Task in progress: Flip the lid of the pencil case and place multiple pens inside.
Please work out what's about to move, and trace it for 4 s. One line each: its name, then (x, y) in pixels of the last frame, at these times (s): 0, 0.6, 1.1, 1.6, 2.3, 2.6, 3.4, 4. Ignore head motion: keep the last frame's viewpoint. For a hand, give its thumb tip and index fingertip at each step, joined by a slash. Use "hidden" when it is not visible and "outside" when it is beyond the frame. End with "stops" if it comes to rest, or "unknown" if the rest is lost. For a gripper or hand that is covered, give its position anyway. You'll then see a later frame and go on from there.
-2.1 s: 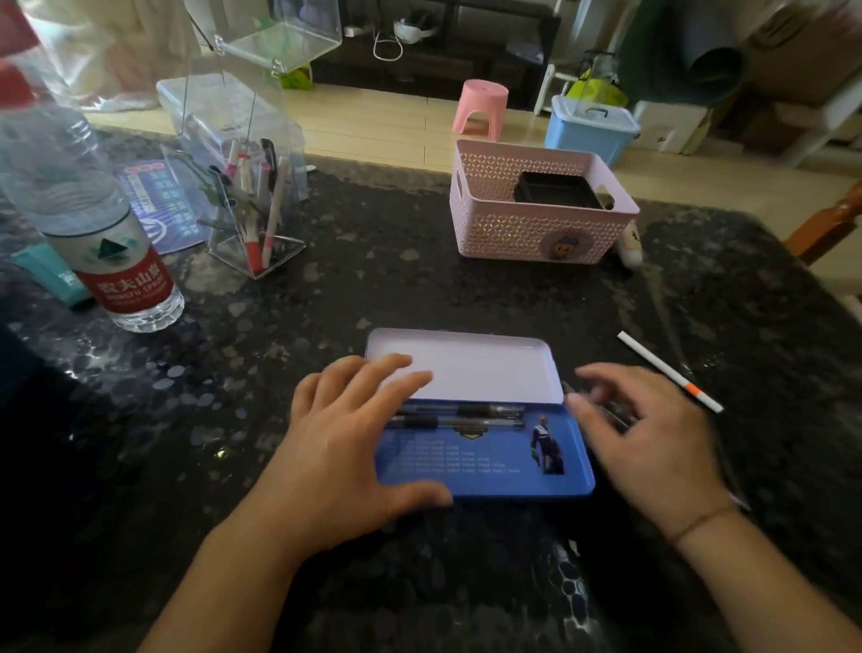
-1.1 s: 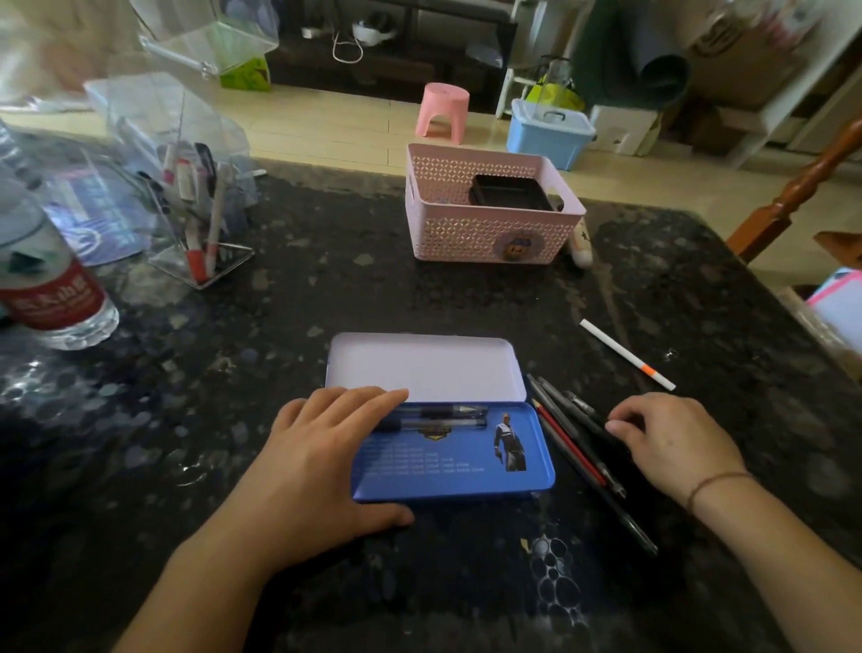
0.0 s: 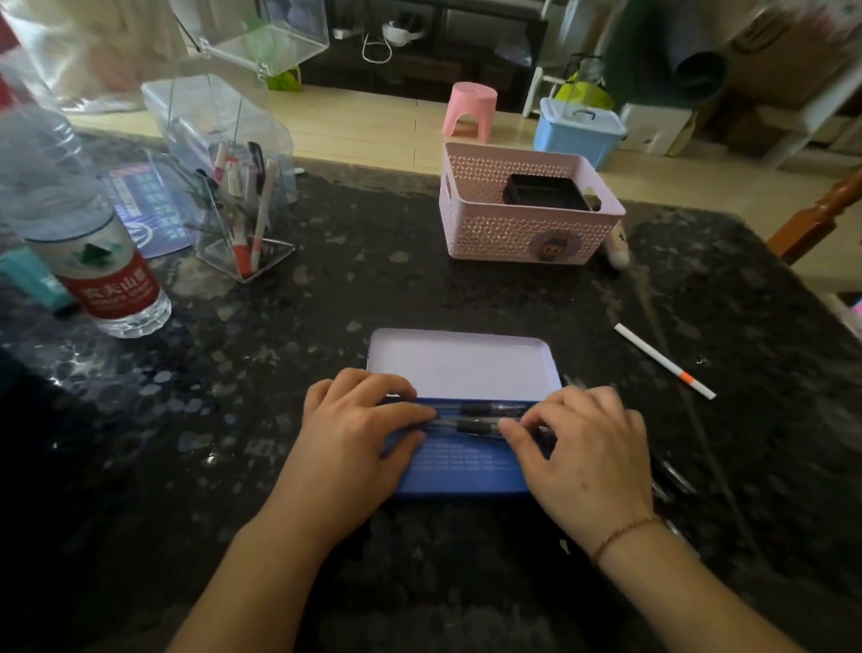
clear gel pen with black grip: (609, 412) (609, 412) (609, 412) (616, 377) (473, 441) (435, 444) (450, 445) (450, 445)
clear gel pen with black grip: (616, 438) (616, 438) (616, 438) (616, 438) (616, 438) (616, 438) (608, 434) (581, 393)
left hand: (421, 438)/(433, 413) (426, 441)/(430, 411) (418, 444)/(419, 414) (400, 406)/(408, 380) (408, 432)/(415, 414) (385, 415)/(396, 400) (405, 430)/(412, 407) (385, 400)/(390, 382)
right hand: (499, 424)/(527, 441) (501, 425)/(535, 438) (622, 425)/(626, 408) (629, 399)/(627, 388) (483, 465)/(486, 446) (437, 451)/(433, 432) (616, 435)/(623, 421) (601, 414)/(598, 405)

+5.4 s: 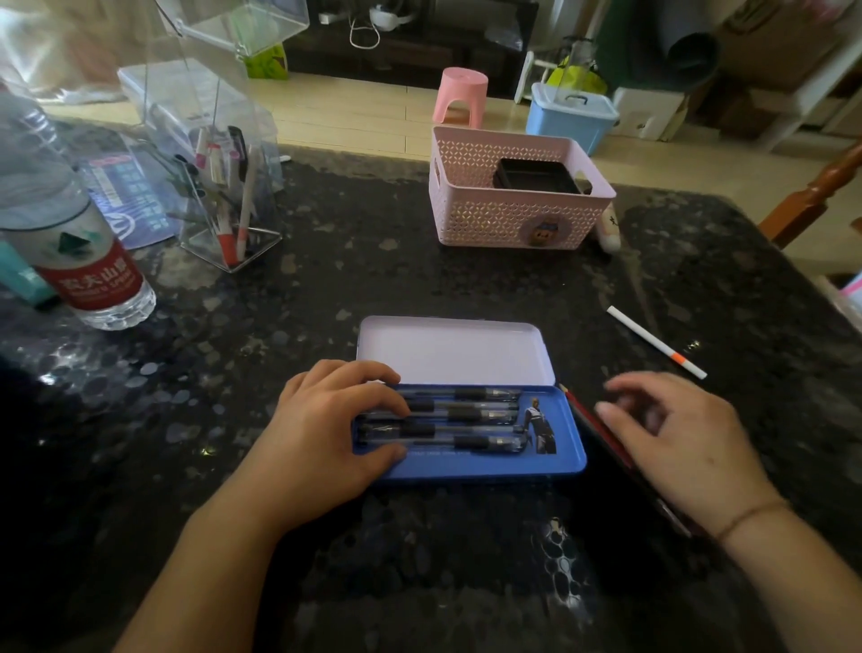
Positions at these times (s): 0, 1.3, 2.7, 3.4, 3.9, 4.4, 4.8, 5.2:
black pen: (652, 493) (448, 436) (440, 454) stops
white pen with orange band: (657, 342) (657, 342) (652, 339) (447, 466) (432, 467) stops
short red pencil: (597, 427) (597, 427) (597, 427) (597, 427) (588, 416) (451, 454) stops
left hand: (411, 456)/(413, 414) (395, 413)/(409, 402) (402, 448)/(404, 423) (388, 410)/(403, 395) (411, 462)/(414, 391) (359, 369)/(358, 336) (367, 369)/(367, 337) (356, 349)/(361, 326)
right hand: (598, 409)/(601, 385) (438, 445)/(442, 434) (663, 344)/(684, 324) (492, 469)/(487, 460) (592, 429)/(598, 426) (473, 451)/(478, 444) (466, 461)/(465, 449) (551, 360)/(559, 340)

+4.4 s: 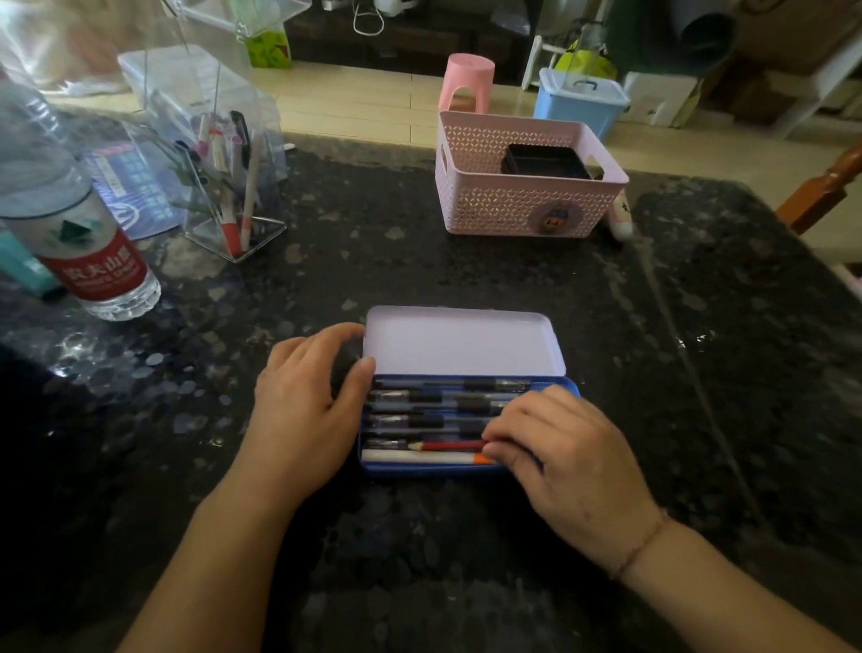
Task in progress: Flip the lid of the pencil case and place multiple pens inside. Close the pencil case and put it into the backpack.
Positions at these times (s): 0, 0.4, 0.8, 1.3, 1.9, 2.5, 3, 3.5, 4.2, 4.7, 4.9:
blue tin pencil case: (466, 392) (466, 392) (471, 391) (480, 422) (472, 421) (512, 356) hidden hidden hidden hidden hidden
left hand: (366, 359)/(365, 326) (374, 359)/(374, 327) (364, 339)/(368, 316) (368, 395)/(359, 382) (421, 438)/(366, 422) (428, 387)/(399, 350) unknown
right hand: (484, 443)/(488, 436) (477, 453)/(475, 441) (563, 350)/(571, 330) (628, 413)/(605, 379) (524, 419)/(572, 403) (591, 373)/(611, 350) unknown

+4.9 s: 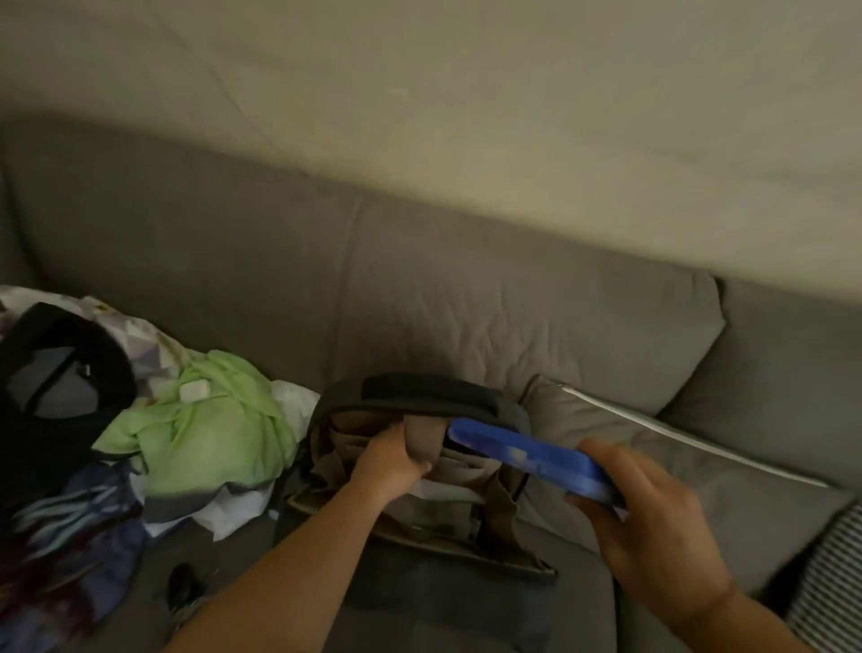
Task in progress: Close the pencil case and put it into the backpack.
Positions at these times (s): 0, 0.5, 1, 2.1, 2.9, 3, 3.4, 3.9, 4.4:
blue tin pencil case: (533, 459) (521, 426) (517, 414) (517, 418) (441, 428) (448, 407) (448, 407) (448, 407) hidden
dark gray backpack: (420, 509) (420, 508) (422, 504) (427, 482) (422, 475) (425, 473) (416, 477) (414, 477) (414, 485)
left hand: (434, 454)/(431, 436) (415, 464)/(403, 425) (425, 462)/(416, 464) (409, 430)/(450, 366) (408, 416)/(446, 353) (408, 413)/(440, 354) (383, 421)/(420, 379) (369, 379)/(384, 343) (371, 378)/(385, 345)
right hand: (568, 504)/(574, 448) (556, 460)/(564, 413) (551, 442)/(559, 394) (546, 461)/(540, 408) (456, 447)/(451, 432) (453, 410)/(444, 395) (415, 335)/(414, 342) (441, 471)/(431, 473) (424, 501)/(401, 458)

